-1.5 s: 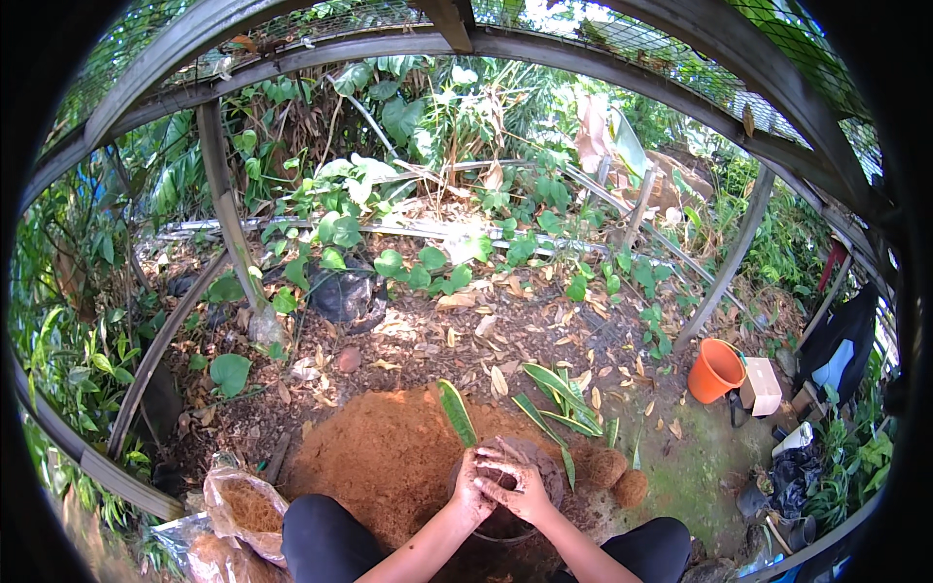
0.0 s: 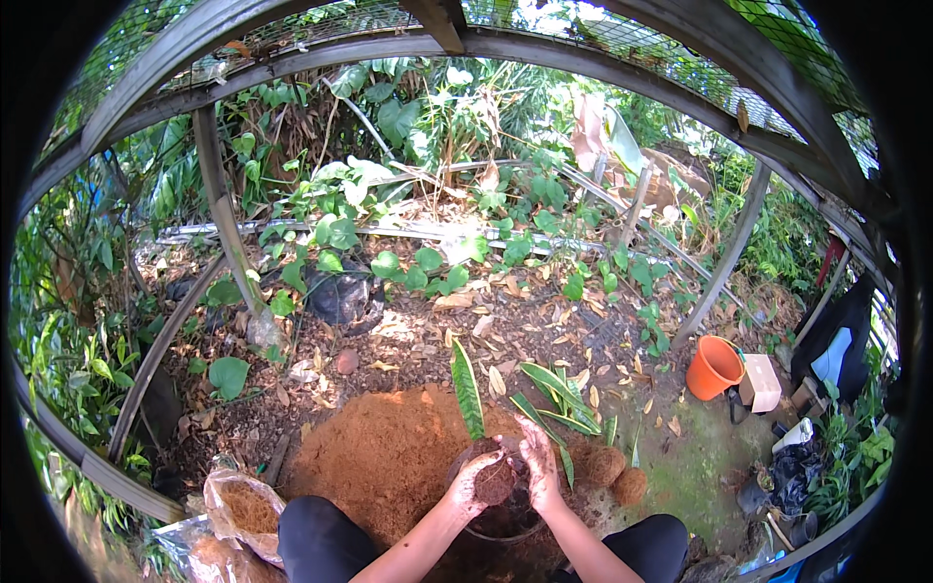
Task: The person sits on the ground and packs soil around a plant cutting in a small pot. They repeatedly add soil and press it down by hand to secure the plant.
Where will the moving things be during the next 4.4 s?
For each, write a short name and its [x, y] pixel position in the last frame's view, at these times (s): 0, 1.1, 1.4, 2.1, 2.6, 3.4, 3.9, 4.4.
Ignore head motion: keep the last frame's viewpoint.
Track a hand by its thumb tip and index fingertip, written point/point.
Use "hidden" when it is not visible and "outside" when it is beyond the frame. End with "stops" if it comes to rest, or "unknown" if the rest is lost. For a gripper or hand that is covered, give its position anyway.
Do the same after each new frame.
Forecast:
left hand: [492, 452]/[502, 442] [467, 437]/[487, 444] [467, 435]/[490, 439] [471, 436]/[482, 436] [475, 441]/[484, 444] [484, 443]/[495, 446] stops
right hand: [520, 442]/[522, 419] [484, 487]/[486, 455] [497, 478]/[493, 447] [514, 460]/[513, 434] [493, 478]/[497, 446] [490, 468]/[490, 441] [485, 479]/[485, 448] [497, 466]/[488, 446]

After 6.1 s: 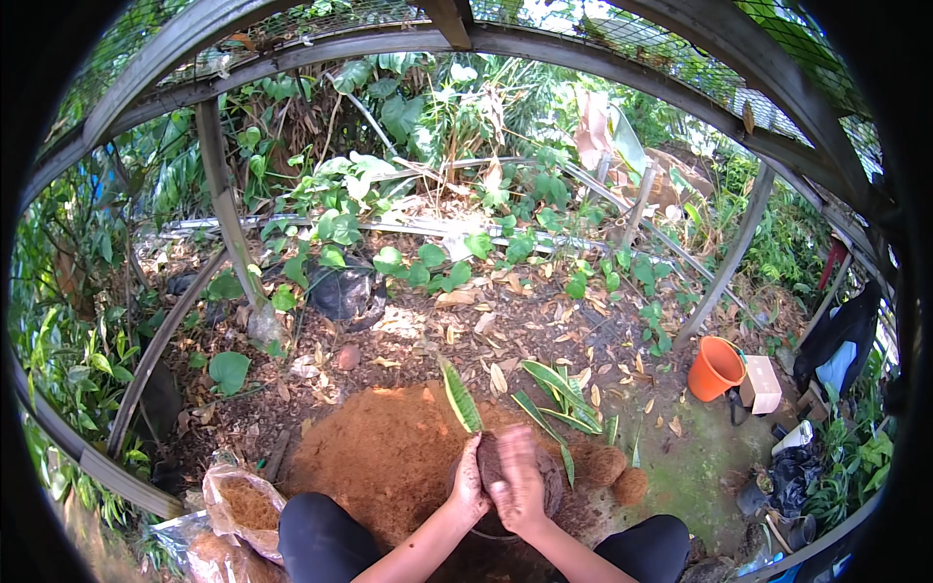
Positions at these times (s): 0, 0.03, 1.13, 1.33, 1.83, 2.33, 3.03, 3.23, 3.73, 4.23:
soil ball with snake plant cutting: [488, 462] [489, 465] [502, 466] [501, 471] [493, 465] [490, 464] [491, 464] [489, 466] [520, 462] [496, 464]
left hand: [471, 434]/[495, 434] [473, 434]/[496, 435] [476, 436]/[506, 422] [478, 436]/[509, 425] [480, 441]/[502, 434] [472, 436]/[499, 428] [471, 433]/[493, 429] [476, 434]/[496, 427] [492, 437]/[512, 434] [483, 433]/[502, 426]
right hand: [509, 473]/[521, 435] [501, 477]/[508, 439] [519, 465]/[508, 437] [510, 469]/[513, 435] [488, 488]/[496, 448] [486, 490]/[493, 445] [514, 463]/[497, 440] [506, 468]/[497, 441] [548, 452]/[525, 436] [516, 459]/[506, 434]

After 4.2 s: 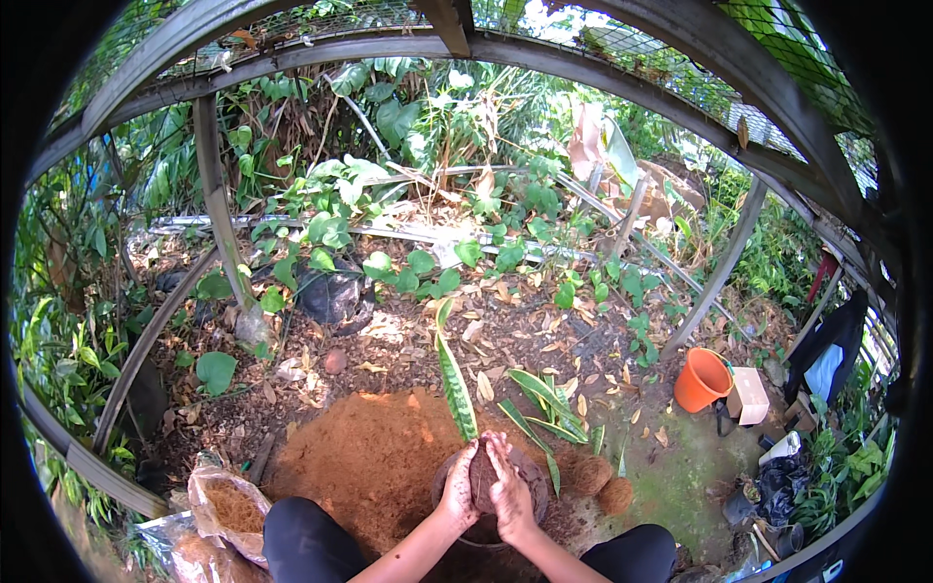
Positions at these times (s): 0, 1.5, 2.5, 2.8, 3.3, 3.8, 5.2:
left hand: [469, 441]/[489, 434] [466, 449]/[486, 448] [471, 452]/[484, 451] [472, 451]/[487, 455] [468, 450]/[480, 449] [472, 454]/[494, 451] [470, 455]/[487, 458]
right hand: [503, 467]/[493, 442] [480, 476]/[466, 460] [492, 476]/[473, 463] [484, 480]/[466, 470] [513, 462]/[500, 447] [485, 483]/[484, 470] [490, 478]/[489, 476]

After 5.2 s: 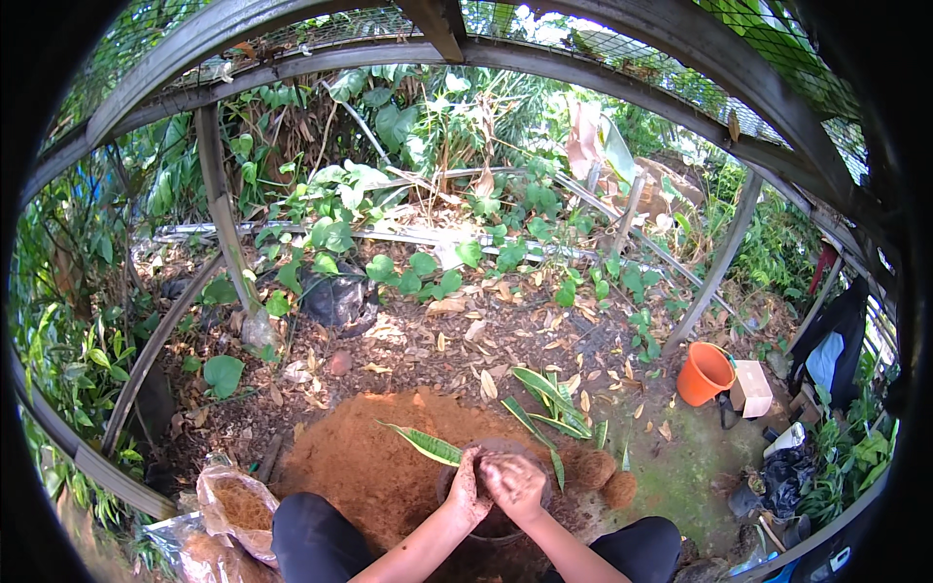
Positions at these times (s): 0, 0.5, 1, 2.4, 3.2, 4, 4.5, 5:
soil ball with snake plant cutting: [483, 475] [483, 469] [481, 472] [488, 468] [476, 488] [489, 496] [471, 501] [463, 502]
left hand: [473, 449]/[490, 451] [467, 442]/[481, 445] [468, 445]/[485, 438] [471, 434]/[498, 424] [460, 461]/[487, 455] [446, 469]/[474, 453] [451, 474]/[473, 465] [442, 471]/[459, 467]
right hand: [492, 469]/[491, 468] [505, 473]/[489, 450] [504, 479]/[488, 451] [536, 452]/[504, 428] [504, 474]/[498, 452] [512, 478]/[494, 460] [488, 499]/[480, 479] [488, 503]/[472, 485]

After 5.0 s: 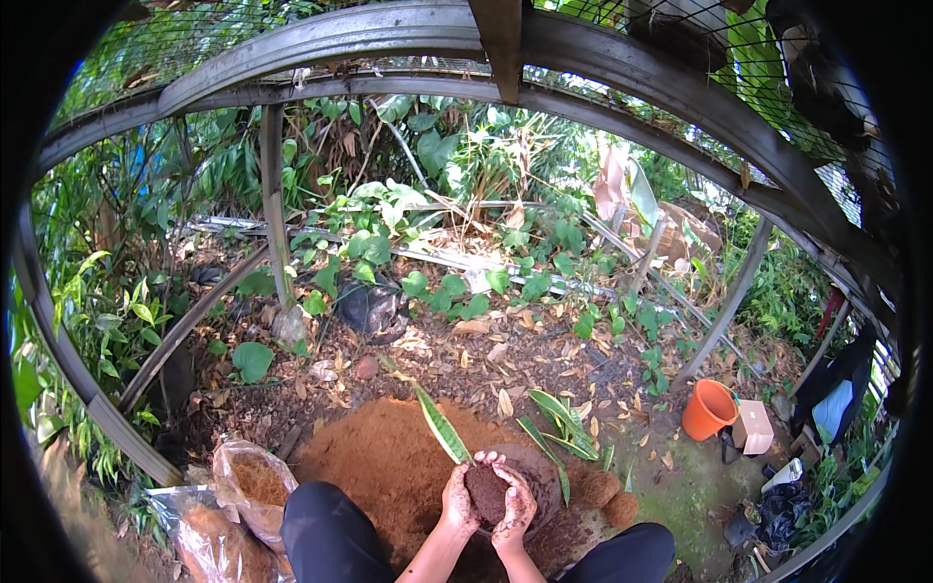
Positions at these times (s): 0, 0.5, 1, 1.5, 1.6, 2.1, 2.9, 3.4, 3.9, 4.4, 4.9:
left hand: [467, 462]/[483, 459] [476, 469]/[493, 458] [465, 467]/[485, 470] [471, 465]/[481, 464] [471, 466]/[481, 464] [485, 473]/[485, 468] [498, 485]/[495, 471] [471, 469]/[483, 470] [472, 470]/[486, 469] [462, 464]/[471, 472] [466, 464]/[485, 466]
right hand: [511, 487]/[496, 473] [507, 488]/[499, 476] [513, 486]/[501, 479] [493, 486]/[489, 476] [491, 486]/[488, 475] [499, 481]/[496, 469] [509, 482]/[503, 467] [507, 482]/[502, 465] [487, 496]/[489, 486] [465, 502]/[469, 486] [511, 479]/[500, 474]

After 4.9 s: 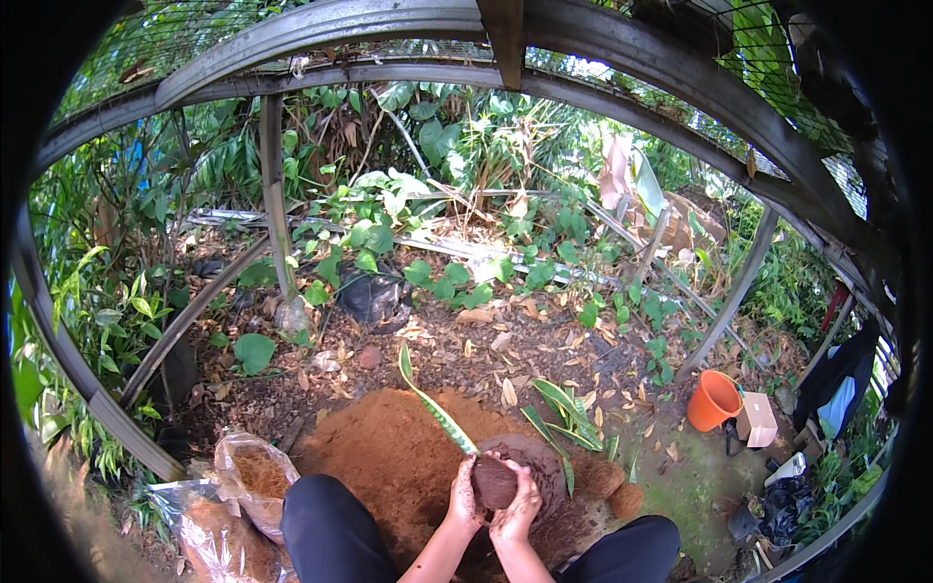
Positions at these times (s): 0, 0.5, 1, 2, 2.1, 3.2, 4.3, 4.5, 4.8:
soil ball with snake plant cutting: [493, 481] [485, 490] [467, 478] [478, 487] [479, 487] [499, 480] [507, 485] stops
left hand: [470, 454]/[489, 457] [474, 461]/[486, 463] [456, 451]/[469, 452] [478, 462]/[480, 466] [478, 461]/[482, 466] [474, 454]/[497, 449] [486, 470]/[505, 463] stops
right hand: [515, 470]/[505, 464] [486, 482]/[482, 471] [467, 485]/[469, 467] [468, 497]/[468, 484] [471, 496]/[471, 485] [516, 465]/[511, 455] [528, 449]/[512, 457] [520, 456]/[502, 462] [534, 448]/[513, 451]

